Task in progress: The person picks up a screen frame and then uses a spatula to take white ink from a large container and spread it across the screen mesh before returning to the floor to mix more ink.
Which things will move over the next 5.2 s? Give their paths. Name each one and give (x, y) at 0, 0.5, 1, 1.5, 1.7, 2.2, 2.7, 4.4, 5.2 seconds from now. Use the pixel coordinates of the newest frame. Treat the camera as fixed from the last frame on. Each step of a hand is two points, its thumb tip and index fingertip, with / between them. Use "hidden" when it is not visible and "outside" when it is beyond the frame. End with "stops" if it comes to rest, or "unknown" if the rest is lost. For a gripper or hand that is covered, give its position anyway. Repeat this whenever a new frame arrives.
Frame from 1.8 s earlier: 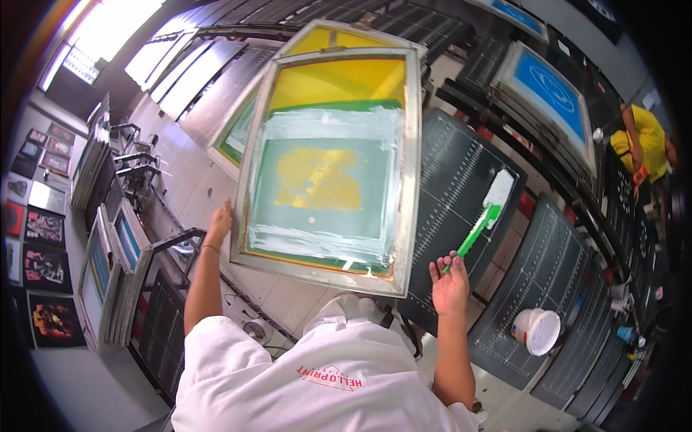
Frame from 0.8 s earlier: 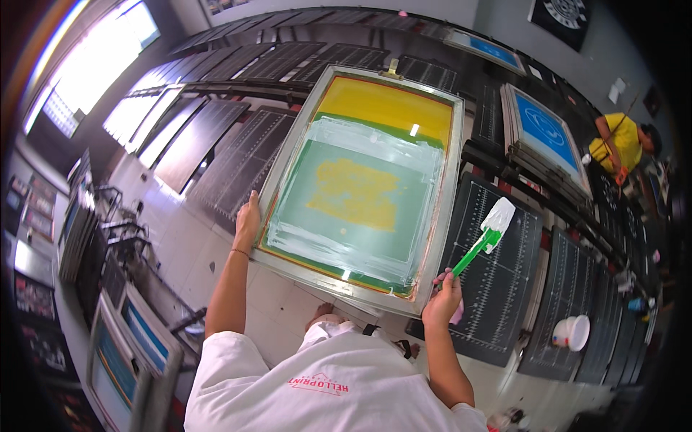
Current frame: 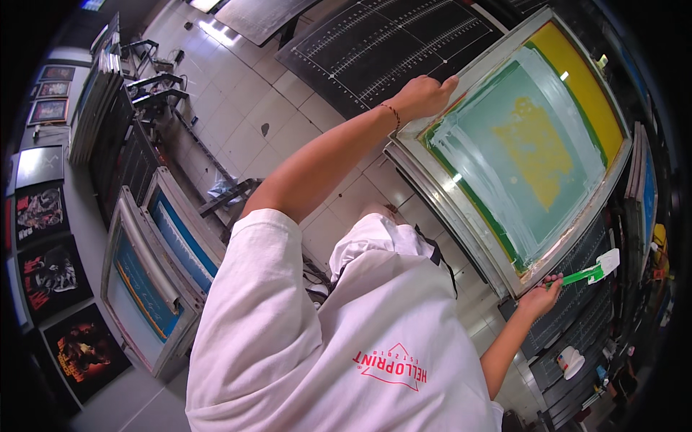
yellow and green screen frame with white ink: (521, 151) (525, 153) (526, 139) (552, 140) (552, 140) (552, 140) (552, 140) hidden hidden
green spatula: (584, 274) (584, 273) (580, 284) (537, 381) (523, 406) (514, 426) (529, 420) outside outside
white ink tub: (570, 362) (570, 362) (570, 362) (570, 362) (570, 362) (570, 362) (571, 362) outside outside
left hand: (457, 79)/(432, 104) (457, 84)/(429, 106) (452, 73)/(441, 76) (520, 343)/(523, 340) (531, 356)/(533, 352) (550, 348)/(564, 338) (550, 353)/(566, 339) outside/(532, 425) outside
right hand: (561, 280)/(559, 272) (558, 280)/(556, 273) (549, 288)/(548, 279) (519, 372)/(521, 366) (511, 396)/(513, 391) (505, 419)/(507, 414) (520, 418)/(521, 414) outside outside

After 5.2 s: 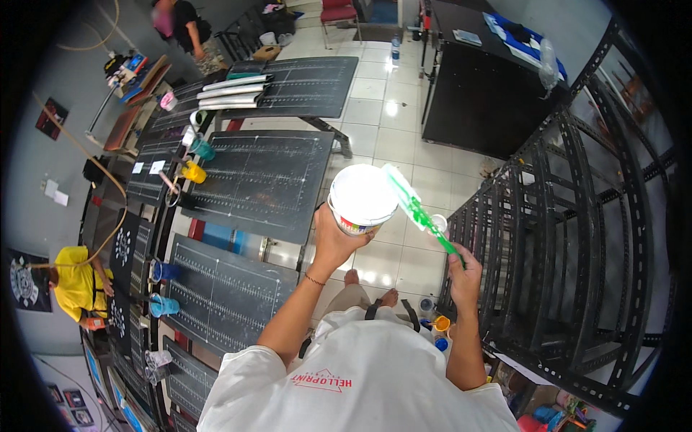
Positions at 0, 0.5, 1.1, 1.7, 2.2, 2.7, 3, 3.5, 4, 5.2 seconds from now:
green spatula: (424, 218) (430, 205) (418, 184) (475, 215) (461, 226) (458, 253) (451, 251) (443, 252) (441, 248) hidden
white ink tub: (362, 199) (363, 151) (370, 141) (383, 159) (415, 236) (428, 247) stops
left hand: (371, 235)/(339, 200) (372, 191)/(342, 157) (377, 178)/(347, 138) (385, 192)/(366, 171) (410, 251)/(408, 237) (422, 260)/(422, 242) (418, 260)/(417, 246) (380, 218)/(377, 211) (389, 229)/(389, 221) (409, 254)/(403, 248)
right hand: (448, 255)/(446, 247) (457, 240)/(462, 232) (454, 218)/(437, 232) (486, 253)/(470, 257) (462, 250)/(452, 250) (456, 273)/(450, 273) (453, 270)/(450, 274) (447, 263)/(450, 266) (444, 263)/(448, 263) (430, 271)/(432, 272)

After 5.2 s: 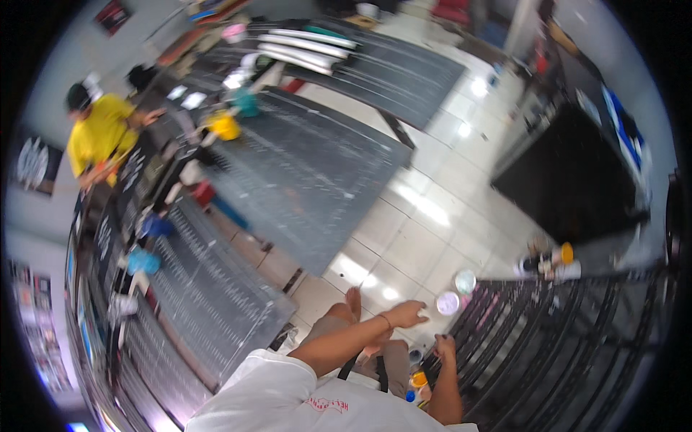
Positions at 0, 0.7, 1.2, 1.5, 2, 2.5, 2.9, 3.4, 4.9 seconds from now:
left hand: (426, 320)/(423, 308) (195, 348)/(194, 341) (285, 408)/(291, 407) (378, 396)/(389, 391) outside outside outside outside outside
right hand: (436, 334)/(437, 335) (332, 256)/(340, 263) (201, 323)/(207, 324) (220, 386)/(226, 385) (205, 413)/(210, 413) outside outside outside outside

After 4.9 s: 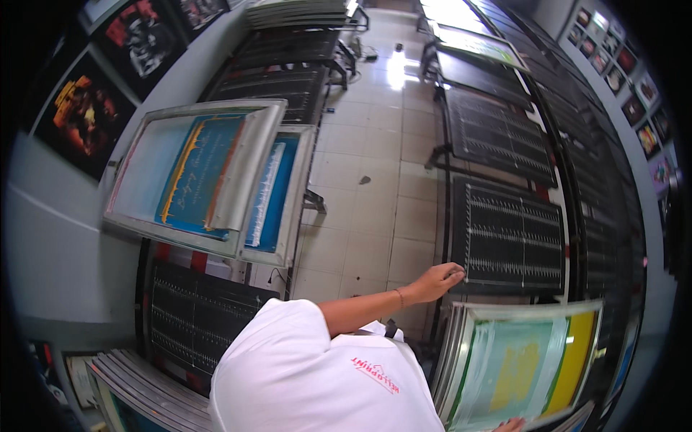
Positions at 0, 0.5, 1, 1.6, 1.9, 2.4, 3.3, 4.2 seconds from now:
blue screen frame with black ink: (303, 0) (303, 0) (303, 0) (303, 0) (303, 0) (303, 0) (315, 8) outside
left hand: (459, 273)/(459, 269) (383, 164)/(383, 171) (339, 108)/(341, 112) (282, 69)/(271, 67) (273, 72)/(268, 71) (301, 25)/(295, 28) (317, 9)/(308, 16) outside
right hand: (518, 415)/(521, 414) (444, 207)/(446, 196) (409, 117)/(407, 114) (411, 81)/(415, 83) (406, 66)/(408, 69) (377, 13)/(376, 16) outside outside

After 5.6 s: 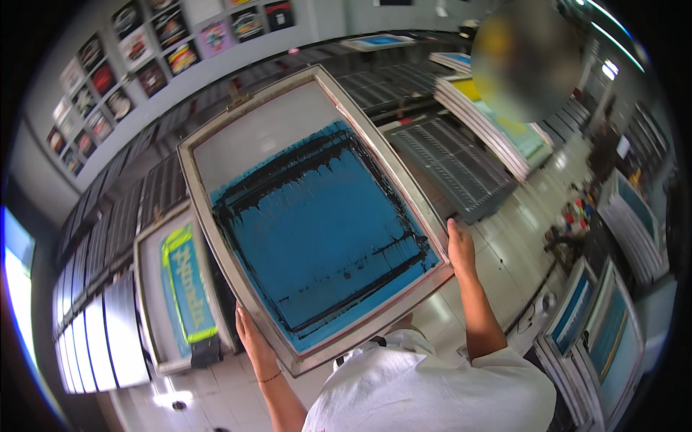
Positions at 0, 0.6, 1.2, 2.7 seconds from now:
blue screen frame with black ink: (314, 216) (493, 160) (506, 130) (511, 116)
left hand: (240, 311)/(245, 298) (430, 169)/(429, 174) (480, 137)/(471, 145) (478, 127)/(465, 132)
right hand: (453, 220)/(450, 241) (557, 217)/(549, 231) (560, 160)/(558, 172) (538, 131)/(535, 137)

